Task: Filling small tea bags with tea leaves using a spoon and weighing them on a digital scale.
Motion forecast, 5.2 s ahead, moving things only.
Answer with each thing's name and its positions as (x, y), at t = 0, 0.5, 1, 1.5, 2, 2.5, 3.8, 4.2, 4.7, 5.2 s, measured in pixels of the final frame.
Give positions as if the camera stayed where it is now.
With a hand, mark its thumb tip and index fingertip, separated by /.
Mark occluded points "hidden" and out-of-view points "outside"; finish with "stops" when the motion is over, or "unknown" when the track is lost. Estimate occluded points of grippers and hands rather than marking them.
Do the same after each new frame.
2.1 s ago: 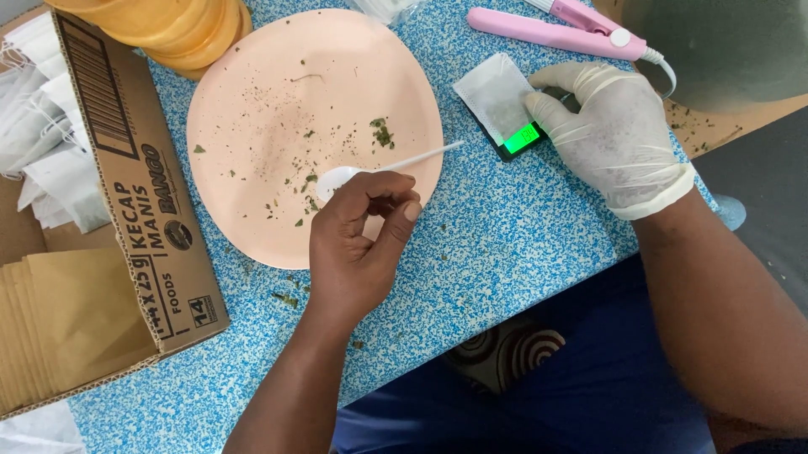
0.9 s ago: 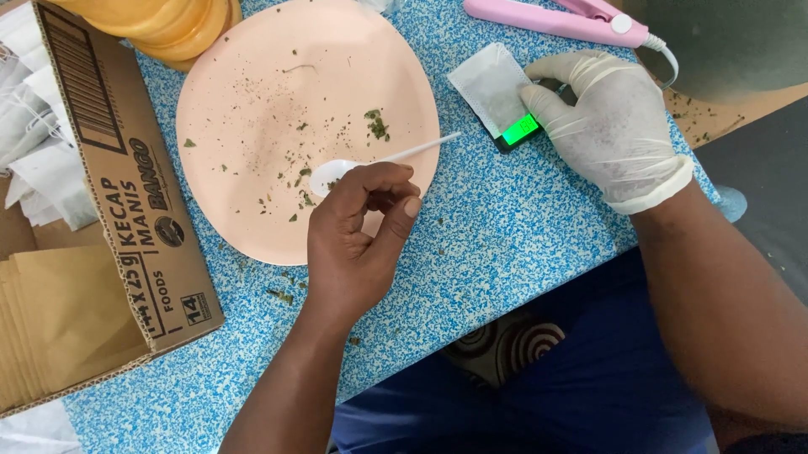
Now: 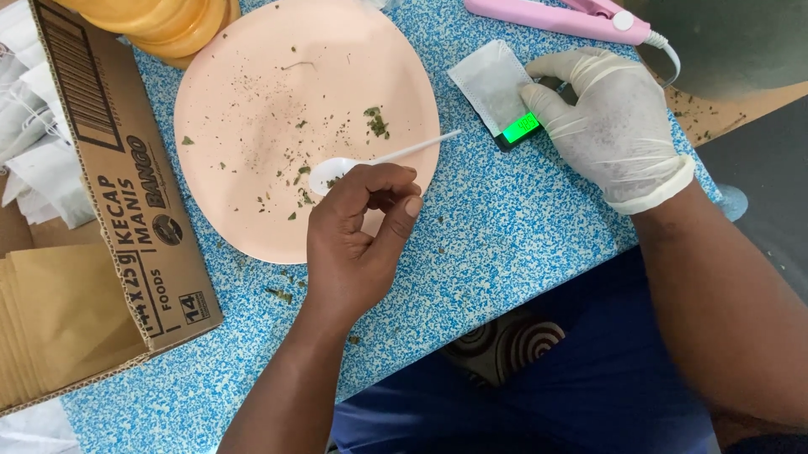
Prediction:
right hand: (527, 89)/(526, 74) (528, 88)/(529, 72) (525, 91)/(528, 72) (524, 91)/(527, 73) (523, 92)/(528, 67) (524, 94)/(527, 72) (525, 94)/(526, 71) (528, 90)/(528, 64) (545, 74)/(542, 63) (550, 70)/(545, 58)

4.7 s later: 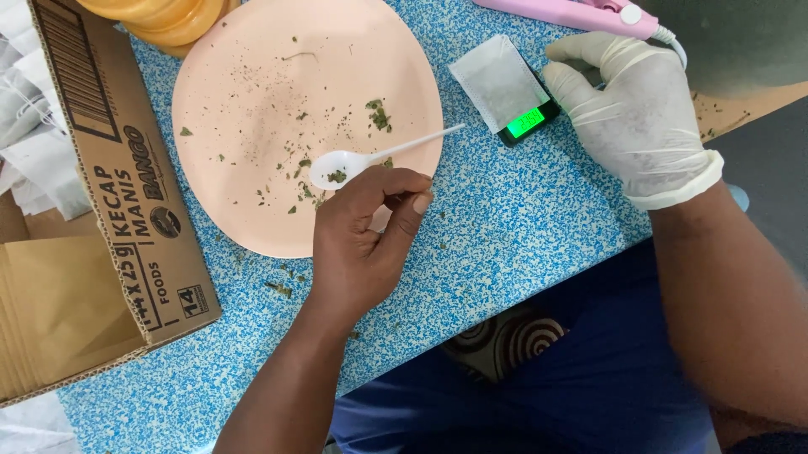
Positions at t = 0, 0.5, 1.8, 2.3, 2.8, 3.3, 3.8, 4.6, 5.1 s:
white filter tea bag: (499, 82) (499, 82) (499, 82) (499, 82) (499, 82) (499, 82) (499, 66) (373, 147) (351, 170)
left hand: (420, 199)/(427, 184) (421, 198)/(427, 185) (420, 197)/(427, 183) (411, 200)/(416, 184) (406, 201)/(413, 182) (406, 201)/(411, 184) (401, 196)/(406, 180) (394, 200)/(366, 143) (347, 175)/(340, 155)
right hand: (550, 68)/(548, 56) (556, 64)/(551, 51) (550, 63)/(551, 45) (520, 76)/(525, 49) (473, 128)/(490, 11) (480, 115)/(491, 8) (506, 75)/(524, 19) (406, 183)/(399, 106) (551, 60)/(526, 23)

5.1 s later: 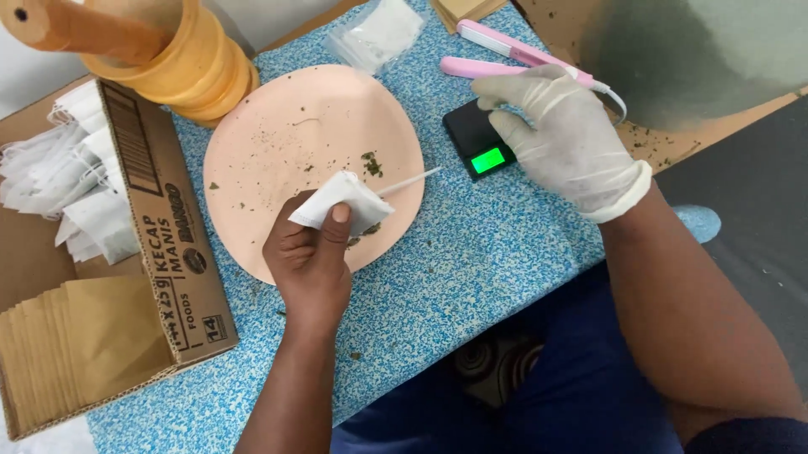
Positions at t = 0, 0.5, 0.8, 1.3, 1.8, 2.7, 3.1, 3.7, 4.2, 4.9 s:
white filter tea bag: (343, 206) (349, 206) (353, 206) (354, 205) (353, 206) (359, 207) (361, 207) (387, 219) (389, 219) (479, 118)
left hand: (340, 210)/(335, 195) (348, 212)/(336, 197) (352, 212)/(348, 201) (356, 212)/(352, 200) (354, 211)/(350, 201) (361, 214)/(359, 203) (363, 215)/(359, 201) (390, 227)/(385, 202) (395, 225)/(391, 211) (391, 221)/(385, 207)
right hand: (497, 114)/(474, 89) (491, 137)/(461, 118) (468, 128)/(492, 134) (501, 141)/(456, 121) (514, 127)/(477, 120) (515, 138)/(493, 123) (513, 141)/(489, 128) (419, 216)/(401, 179) (407, 217)/(398, 200) (500, 99)/(495, 89)

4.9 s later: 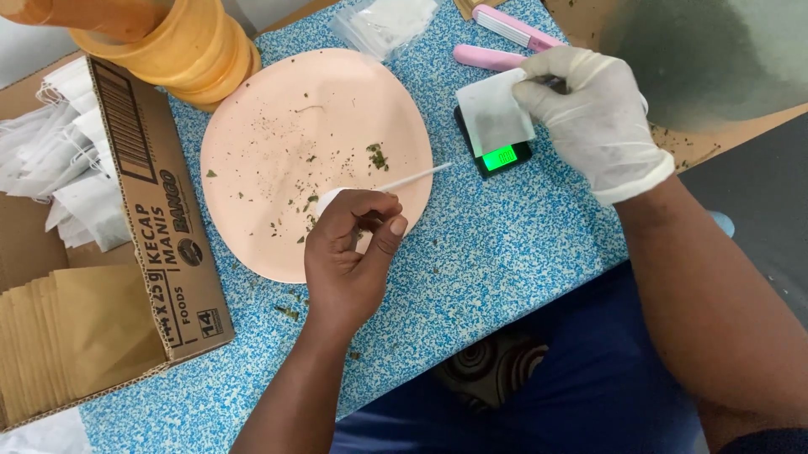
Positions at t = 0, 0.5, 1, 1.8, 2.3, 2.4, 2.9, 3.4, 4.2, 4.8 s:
right hand: (519, 91)/(515, 80) (512, 83)/(502, 95) (541, 65)/(534, 42) (556, 69)/(551, 50) (554, 68)/(554, 49) (554, 67)/(552, 49) (552, 69)/(552, 50) (553, 74)/(550, 57) (509, 103)/(514, 78) (511, 103)/(510, 74)

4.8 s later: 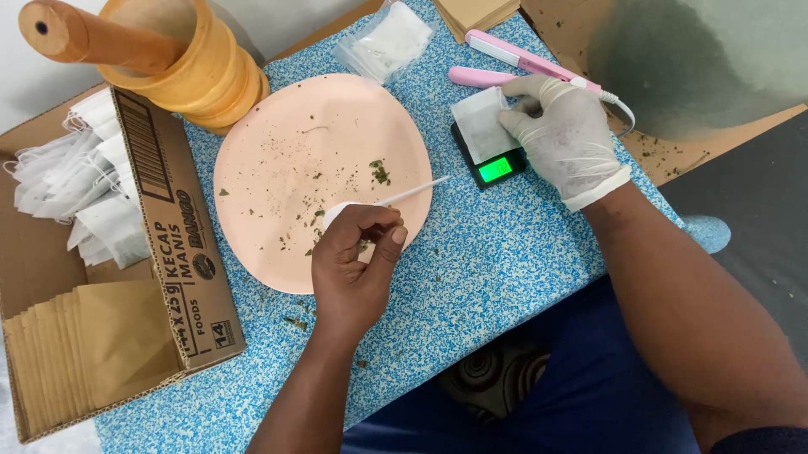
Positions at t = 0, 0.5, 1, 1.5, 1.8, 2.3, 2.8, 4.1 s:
white filter tea bag: (485, 124) (411, 143) (313, 200) (275, 189) (276, 192) (342, 201) (347, 203) (350, 193)
white plastic spoon: (388, 201) (388, 201) (385, 203) (383, 205) (379, 189) (395, 154) (402, 159) (412, 166)
left hand: (399, 231)/(396, 218) (374, 224)/(349, 181) (312, 203)/(310, 192) (272, 200)/(274, 191) (261, 197)/(272, 190) (329, 212)/(335, 199) (332, 209)/(341, 206) (339, 218)/(331, 175)
right hand: (504, 118)/(502, 92) (443, 153)/(445, 108) (366, 197)/(365, 166) (390, 197)/(395, 203) (394, 188)/(391, 184) (401, 143)/(392, 147) (447, 139)/(410, 159) (406, 156)/(414, 155)

